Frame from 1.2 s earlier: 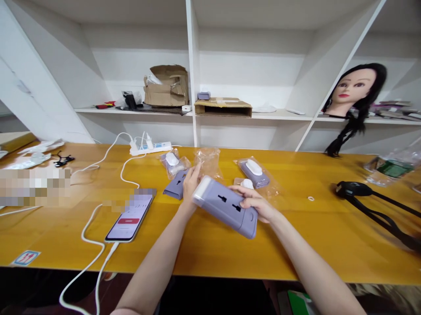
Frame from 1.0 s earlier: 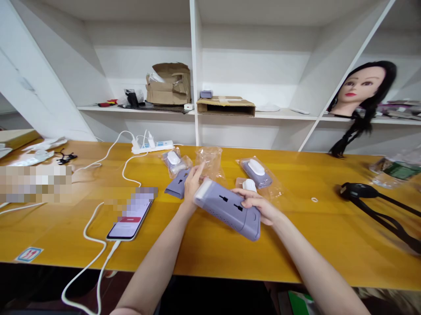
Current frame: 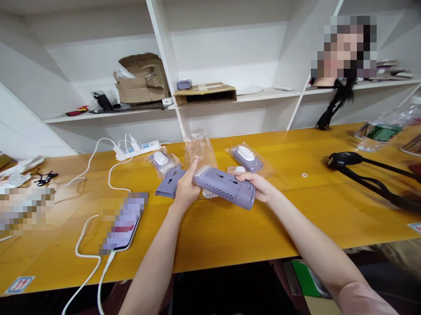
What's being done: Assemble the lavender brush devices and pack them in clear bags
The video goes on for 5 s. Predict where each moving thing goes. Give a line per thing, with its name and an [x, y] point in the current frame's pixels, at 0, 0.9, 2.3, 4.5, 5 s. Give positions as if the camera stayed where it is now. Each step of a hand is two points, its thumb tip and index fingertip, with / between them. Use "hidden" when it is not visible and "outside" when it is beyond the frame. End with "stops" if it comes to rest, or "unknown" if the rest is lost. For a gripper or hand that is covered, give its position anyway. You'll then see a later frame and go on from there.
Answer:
lavender brush device with translucent cap: [224, 186] [217, 177] [179, 162] hidden [185, 161]
clear plastic bag: [200, 151] [198, 155] [192, 177] hidden [190, 171]
lavender brush device body: [168, 184] [168, 184] [168, 184] [168, 184] [175, 176]
left hand: [198, 181]/[198, 157] [181, 167]/[184, 159] [210, 176]/[208, 169] unknown
right hand: [236, 179]/[228, 176] [232, 177]/[232, 172] [229, 184]/[216, 173] [211, 191]/[219, 189] [211, 191]/[218, 190]

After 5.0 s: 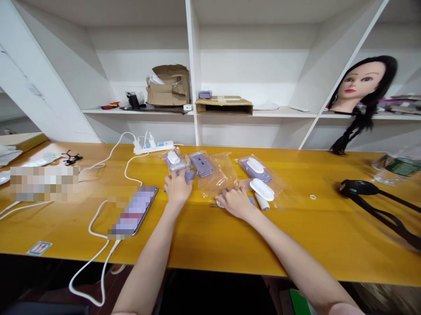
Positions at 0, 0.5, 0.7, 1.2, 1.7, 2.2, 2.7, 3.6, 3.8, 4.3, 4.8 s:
lavender brush device body: [186, 176] [189, 183] [192, 169] [194, 174] [204, 183] [200, 176] [204, 198] [207, 206] [207, 207] stops
lavender end cap: [252, 202] [252, 202] [252, 202] [250, 211] [247, 212] [262, 173] [259, 168] [236, 189] [237, 190] [234, 195] [235, 188]
left hand: [196, 182]/[191, 173] [191, 183]/[183, 175] [185, 168]/[186, 164] [190, 170]/[199, 165] [205, 191]/[210, 175] [200, 187]/[202, 171] [203, 202]/[212, 186] [210, 204]/[220, 191] [211, 205]/[220, 192] [212, 207]/[222, 191] [212, 206]/[220, 178]
right hand: [217, 196]/[223, 197] [226, 197]/[224, 193] [225, 212]/[216, 194] [243, 203]/[243, 200] [253, 220]/[242, 203] [263, 184]/[255, 157] [262, 179]/[254, 153] [241, 199]/[229, 171] [241, 200]/[230, 170] [236, 210]/[225, 175] [229, 211]/[228, 171]

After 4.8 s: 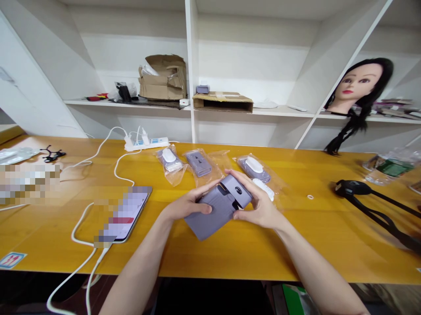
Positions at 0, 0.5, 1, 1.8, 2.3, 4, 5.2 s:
lavender brush device body: [209, 213] [210, 213] [210, 223] [217, 226] [216, 226] [203, 196] [214, 198]
lavender end cap: [236, 190] [236, 191] [231, 196] [230, 196] [229, 197] [235, 197] [242, 196]
left hand: [212, 210]/[220, 179] [213, 212]/[221, 178] [223, 211]/[228, 192] [230, 210]/[227, 182] [230, 209]/[227, 185] [197, 176]/[213, 176] [208, 186]/[206, 186]
right hand: [232, 216]/[230, 172] [230, 214]/[231, 173] [229, 217]/[223, 177] [234, 193]/[221, 182] [232, 193]/[221, 184] [225, 202]/[226, 182] [246, 182]/[236, 179]

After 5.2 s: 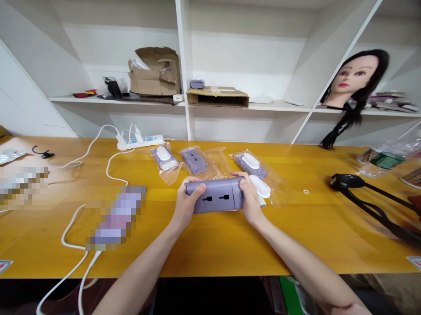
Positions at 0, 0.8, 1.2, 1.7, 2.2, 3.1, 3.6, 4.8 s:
lavender brush device body: [210, 196] [205, 189] [202, 174] [195, 183] [196, 186] [199, 171] [206, 179] [211, 185]
lavender end cap: [237, 193] [231, 186] [236, 177] [218, 194] [220, 199] hidden hidden [212, 212]
white oval brush head: hidden [227, 205] [227, 205] hidden hidden [225, 203] [220, 202] [237, 186]
left hand: [203, 183]/[201, 184] [198, 176]/[195, 175] [193, 176]/[180, 156] [179, 173]/[190, 165] [186, 181]/[187, 164] [210, 184]/[197, 166] [216, 195]/[199, 167] [207, 184]/[215, 185]
right hand: [242, 179]/[232, 175] [231, 184]/[227, 171] [232, 187]/[232, 169] [208, 215]/[222, 167] [207, 212]/[219, 179] [233, 201]/[227, 191] [229, 208]/[225, 201] [241, 180]/[226, 177]

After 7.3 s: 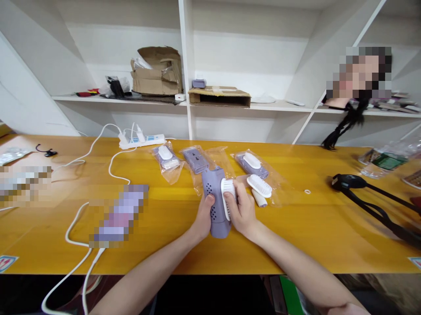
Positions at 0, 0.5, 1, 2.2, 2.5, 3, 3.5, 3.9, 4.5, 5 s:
lavender brush device body: [215, 198] [216, 200] [218, 199] [209, 186] [212, 188] [214, 192] [223, 219] [220, 218] stops
lavender end cap: [220, 229] [224, 233] [224, 229] [212, 210] [214, 212] [213, 219] [198, 236] stops
white oval brush head: [228, 197] [228, 195] [228, 192] [214, 185] [214, 186] [215, 191] [220, 228] [217, 226] [213, 221] [213, 220]
small white roller: [260, 199] [260, 199] [260, 199] [254, 199] [253, 199] [249, 185] [246, 189] [243, 199] [240, 197] [236, 197]
white oval brush head: [259, 186] [259, 186] [259, 186] [258, 182] [256, 185] [258, 198] stops
left hand: [213, 192]/[221, 186] [213, 195]/[225, 188] [214, 194]/[221, 186] [199, 176]/[212, 177] [201, 177]/[220, 178] [210, 183]/[222, 184] [219, 217]/[231, 204] [216, 216]/[228, 203] [212, 212]/[225, 200] [213, 210]/[225, 203]
right hand: [227, 193]/[226, 183] [227, 189]/[226, 183] [227, 186]/[226, 179] [258, 197]/[254, 191] [257, 205]/[254, 198] [256, 188]/[245, 179] [252, 195]/[237, 176] [249, 207]/[230, 185] [246, 204]/[231, 182] [241, 206]/[230, 186]

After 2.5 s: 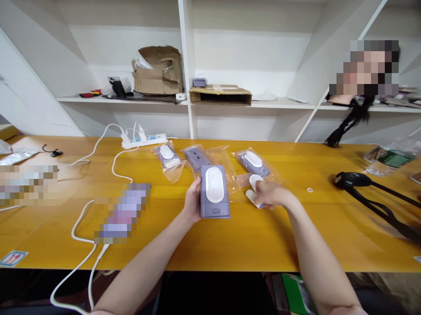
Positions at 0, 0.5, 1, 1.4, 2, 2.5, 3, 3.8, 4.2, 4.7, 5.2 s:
lavender brush device body: [213, 186] [215, 190] [223, 216] [221, 216] [218, 215] [218, 215] [218, 212] [218, 206] [218, 211] stops
lavender end cap: [215, 210] [214, 217] [199, 233] [198, 232] [197, 232] [197, 232] [196, 229] [200, 226] [197, 228] stops
white oval brush head: [214, 185] [215, 189] [221, 226] [218, 224] [214, 219] [214, 218] [215, 216] [218, 210] [217, 215] stops
small white roller: [254, 198] [250, 183] [246, 187] [243, 197] [240, 195] [236, 195] [231, 191] [236, 181] [239, 184] [244, 186] [237, 190]
white oval brush head: [257, 183] [258, 197] [258, 197] [258, 197] [258, 197] [258, 197] [258, 197] [258, 197] [258, 197] [258, 197] hidden
left hand: [202, 175]/[221, 176] [211, 182]/[222, 183] [220, 215]/[232, 202] [216, 214]/[229, 201] [212, 210]/[226, 198] [213, 208]/[226, 201] [214, 205]/[227, 193] [215, 198]/[225, 189] [214, 203]/[226, 192] stops
right hand: [258, 203]/[256, 197] [257, 187]/[246, 177] [253, 193]/[237, 174] [250, 205]/[231, 183] [246, 202]/[232, 181] [241, 204]/[231, 185] [234, 197]/[226, 187] [240, 177]/[240, 168] [242, 177]/[238, 169] [244, 180]/[239, 170] [235, 184]/[229, 178]

